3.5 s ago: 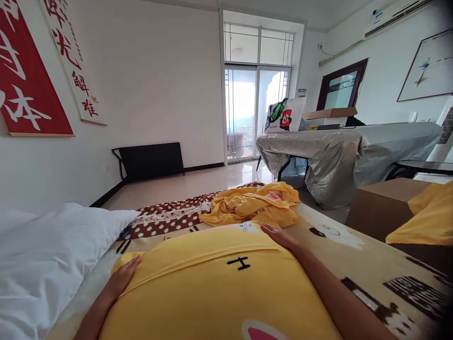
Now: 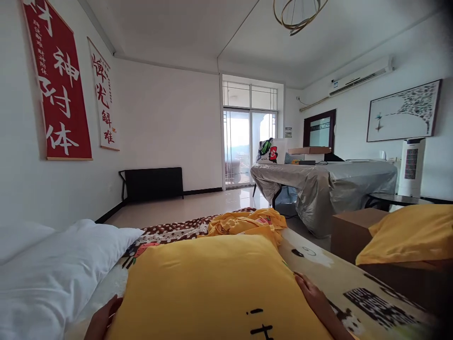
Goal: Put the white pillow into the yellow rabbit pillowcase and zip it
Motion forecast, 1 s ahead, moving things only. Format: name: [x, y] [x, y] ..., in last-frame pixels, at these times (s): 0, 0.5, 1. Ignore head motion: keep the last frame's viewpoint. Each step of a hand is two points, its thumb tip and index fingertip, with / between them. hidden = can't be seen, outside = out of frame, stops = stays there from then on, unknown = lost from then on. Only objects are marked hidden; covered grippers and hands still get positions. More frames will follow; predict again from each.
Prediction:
pillow in yellow rabbit pillowcase: [211, 288] [204, 295] outside
right hand: [298, 278]/[291, 277] [309, 292]/[307, 311] [312, 306]/[309, 283]

